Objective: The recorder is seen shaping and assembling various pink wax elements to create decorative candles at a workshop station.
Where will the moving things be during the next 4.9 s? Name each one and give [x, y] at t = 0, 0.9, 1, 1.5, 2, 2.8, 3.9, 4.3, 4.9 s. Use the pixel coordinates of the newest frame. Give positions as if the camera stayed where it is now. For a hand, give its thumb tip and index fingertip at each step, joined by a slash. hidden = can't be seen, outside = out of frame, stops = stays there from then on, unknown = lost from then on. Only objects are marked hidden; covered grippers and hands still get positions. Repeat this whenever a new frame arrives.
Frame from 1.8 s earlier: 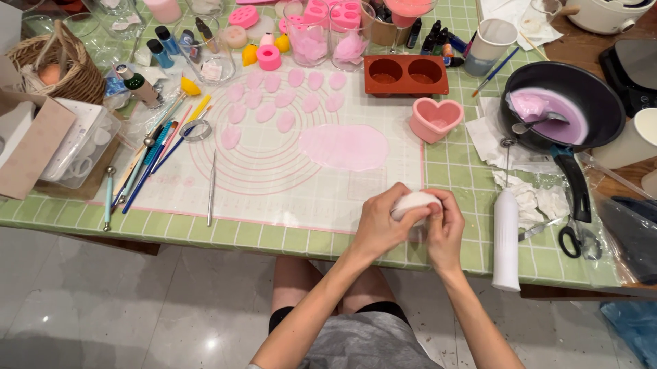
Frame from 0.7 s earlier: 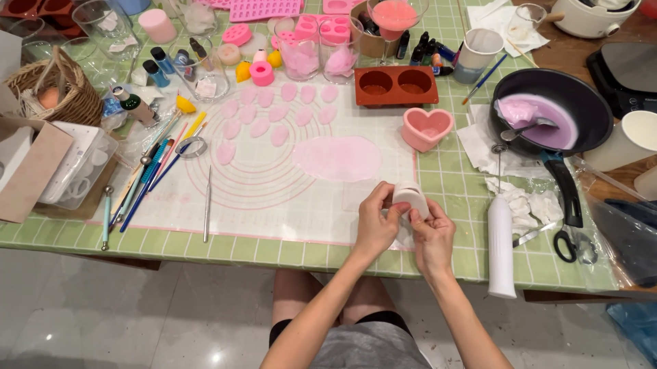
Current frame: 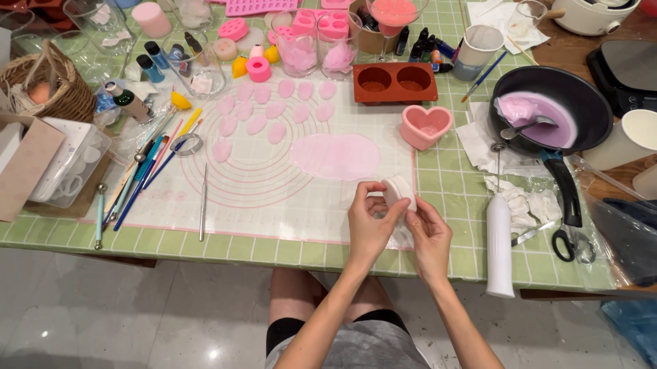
white oval petal mold half (convex): [393, 197] [335, 219] stops
white oval petal mold half (concave): [402, 193] [396, 203] [399, 204] [404, 214] [400, 216] [404, 221] hidden hidden hidden
pink wax petal: hidden [397, 205] [399, 205] [404, 213] [395, 217] [366, 202] [384, 215] [374, 209] [346, 206]
left hand: [403, 200]/[387, 191] [389, 197]/[379, 188] [389, 197]/[381, 189] [382, 197]/[381, 196] [381, 204]/[381, 201] [362, 196]/[367, 200] [372, 213]/[370, 208] [365, 213]/[363, 203] [337, 201]/[336, 198]
right hand: [410, 214]/[413, 198] [413, 214]/[407, 201] [410, 216]/[412, 201] [421, 214]/[403, 208] [405, 225]/[401, 213] [410, 222]/[422, 212] [388, 219]/[381, 207] [381, 209]/[373, 205] [368, 205]/[363, 191]

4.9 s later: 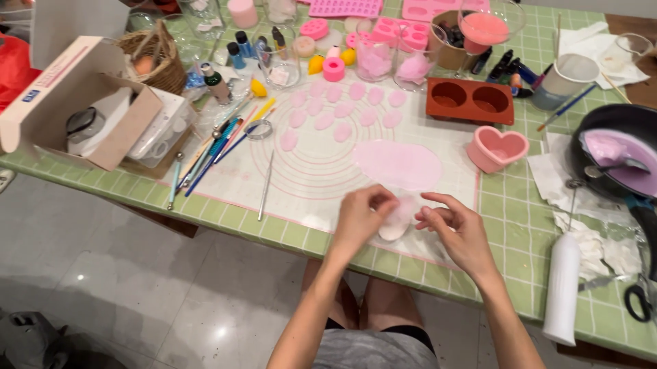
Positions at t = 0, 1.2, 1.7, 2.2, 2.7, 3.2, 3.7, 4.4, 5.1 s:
pink wax petal: [401, 209] hidden [305, 138] stops
metal oval petal cutter: [259, 129] [259, 129] [259, 129] [259, 127] [351, 120] [417, 148] [430, 159] [432, 159] hidden
left hand: [394, 202]/[392, 199] [308, 141]/[306, 139] [241, 140]/[239, 138] [253, 135]/[254, 116] [349, 133]/[347, 116] [420, 156]/[413, 145] [436, 168]/[419, 158] [438, 168]/[425, 156] [433, 164]/[430, 153]
right hand: [426, 212]/[421, 198] [476, 217]/[470, 210] [446, 228]/[460, 204] [437, 237]/[453, 207] [440, 234]/[456, 205] [447, 230]/[461, 202] stops

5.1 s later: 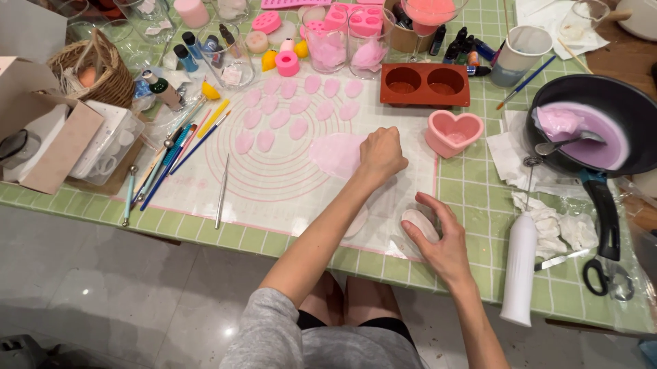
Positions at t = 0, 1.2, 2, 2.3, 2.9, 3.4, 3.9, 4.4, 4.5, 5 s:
metal oval petal cutter: hidden [396, 159] [380, 143] [382, 144] [385, 143] [385, 144] [384, 142] [363, 135] [361, 138] [361, 145]
left hand: [396, 158]/[392, 148] [400, 163]/[388, 153] [383, 152]/[374, 134] [382, 154]/[376, 137] [380, 146]/[376, 137] [378, 150]/[374, 141] [382, 150]/[376, 136] [369, 142]/[359, 126] [365, 148]/[355, 132] [364, 152]/[355, 138]
right hand: [405, 225]/[420, 195] [385, 241]/[405, 213] [385, 242]/[406, 213] [386, 241]/[407, 213] [390, 243]/[408, 213] [381, 209]/[424, 173] [380, 212]/[420, 181] stops

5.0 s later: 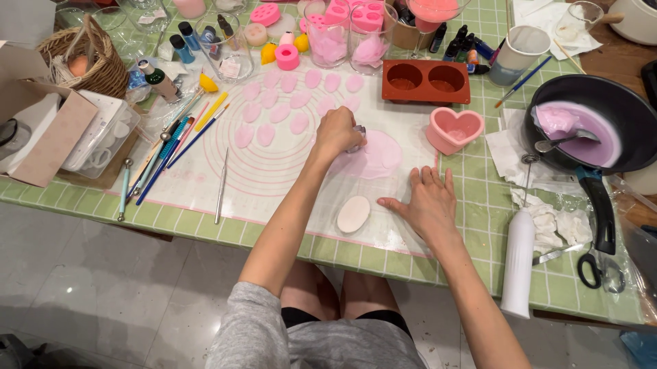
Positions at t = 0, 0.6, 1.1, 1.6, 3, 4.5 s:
metal oval petal cutter: [357, 136] [361, 133] [358, 135] [366, 136] [372, 163] [342, 143]
left hand: [360, 144]/[351, 129] [356, 137]/[350, 126] [356, 139]/[349, 134] [366, 148]/[370, 128] [369, 172]/[371, 154] [352, 139]/[328, 134]

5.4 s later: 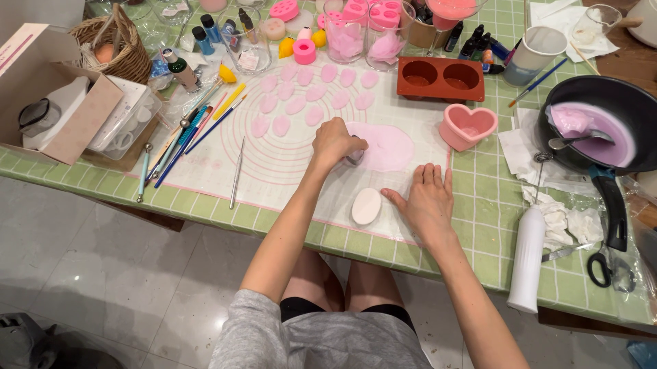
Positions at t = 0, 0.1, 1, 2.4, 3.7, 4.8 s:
metal oval petal cutter: [355, 152] [355, 152] [356, 161] [353, 156] [272, 159] [272, 159]
left hand: [364, 146]/[347, 147] [363, 148]/[347, 147] [365, 150]/[349, 137] [362, 148]/[348, 143] [323, 137]/[324, 121] [325, 121]/[324, 111]
right hand: [382, 193]/[424, 166] [382, 194]/[425, 167] [383, 195]/[424, 169] [399, 221]/[418, 199] stops

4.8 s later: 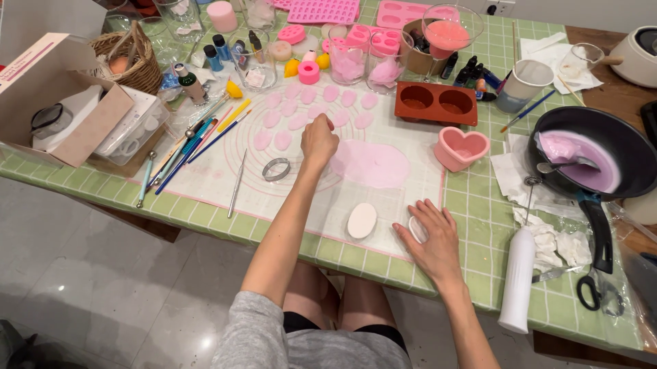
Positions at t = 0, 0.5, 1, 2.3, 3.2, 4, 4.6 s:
left hand: [329, 136]/[328, 127] [330, 145]/[335, 133] [321, 153]/[334, 133] [353, 150]/[367, 137] [379, 147]/[387, 145] stops

